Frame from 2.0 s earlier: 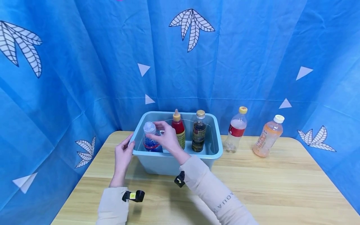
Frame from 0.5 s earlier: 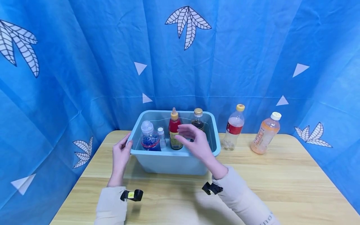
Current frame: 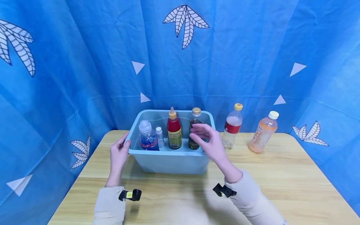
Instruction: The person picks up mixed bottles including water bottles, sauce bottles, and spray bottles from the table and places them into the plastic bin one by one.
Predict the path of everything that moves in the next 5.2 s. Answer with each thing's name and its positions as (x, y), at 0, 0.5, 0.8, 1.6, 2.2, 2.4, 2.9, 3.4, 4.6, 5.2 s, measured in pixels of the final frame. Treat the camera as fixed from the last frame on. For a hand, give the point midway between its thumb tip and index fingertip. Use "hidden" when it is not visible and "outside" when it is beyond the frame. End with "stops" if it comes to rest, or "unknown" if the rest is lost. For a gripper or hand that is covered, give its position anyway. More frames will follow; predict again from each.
right hand: (189, 131) (206, 130) (215, 130) (233, 119) (239, 111) (238, 111) (237, 110) (235, 112) (237, 112) (239, 108)

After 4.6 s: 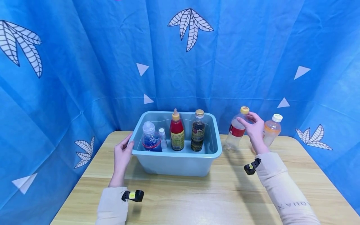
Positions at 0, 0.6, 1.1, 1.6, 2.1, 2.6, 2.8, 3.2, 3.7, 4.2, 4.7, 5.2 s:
clear cola bottle with red label and yellow cap: (237, 129) (238, 127) (238, 122) (240, 116) (236, 111) (223, 112) (216, 115) (206, 119) (195, 125) (187, 132) (181, 135) (179, 137)
right hand: (240, 114) (242, 111) (243, 103) (247, 96) (244, 91) (231, 92) (224, 94) (212, 100) (200, 107) (188, 115) (181, 120) (177, 122)

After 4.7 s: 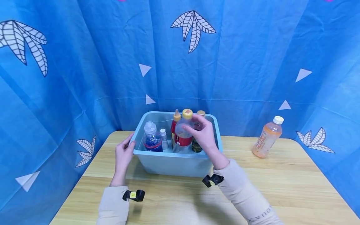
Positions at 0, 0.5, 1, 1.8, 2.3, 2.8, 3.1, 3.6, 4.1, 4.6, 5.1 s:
clear cola bottle with red label and yellow cap: (183, 135) (180, 137) (177, 138) (177, 140) stops
right hand: (183, 120) (179, 123) (174, 124) (173, 127) (173, 129) (174, 129) (174, 129) (174, 128) (176, 129) (182, 129) (192, 131)

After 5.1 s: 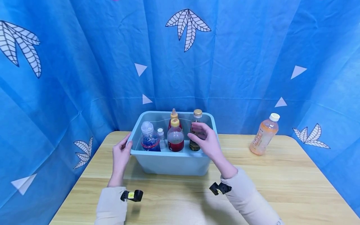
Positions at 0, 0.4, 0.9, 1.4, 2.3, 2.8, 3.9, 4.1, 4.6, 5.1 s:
right hand: (188, 129) (198, 129) (214, 130) (229, 132) (257, 131) (271, 129) (274, 124) stops

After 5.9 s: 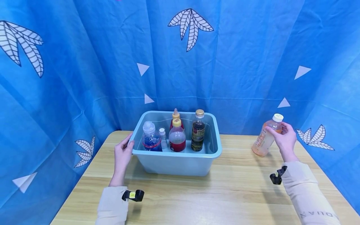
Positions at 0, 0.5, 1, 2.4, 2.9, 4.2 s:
orange-label drink bottle with white cap: (267, 136) (264, 136) (260, 134) (245, 124) (243, 119) (225, 114)
right hand: (274, 125) (271, 125) (267, 122) (251, 111) (250, 108) (233, 102)

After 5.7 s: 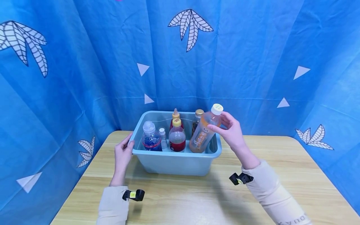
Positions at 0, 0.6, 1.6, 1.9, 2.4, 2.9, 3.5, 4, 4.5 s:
orange-label drink bottle with white cap: (205, 130) (201, 133) (200, 137) (200, 138) (200, 139) stops
right hand: (210, 119) (204, 123) (200, 129) (200, 130) (198, 132) (197, 133) stops

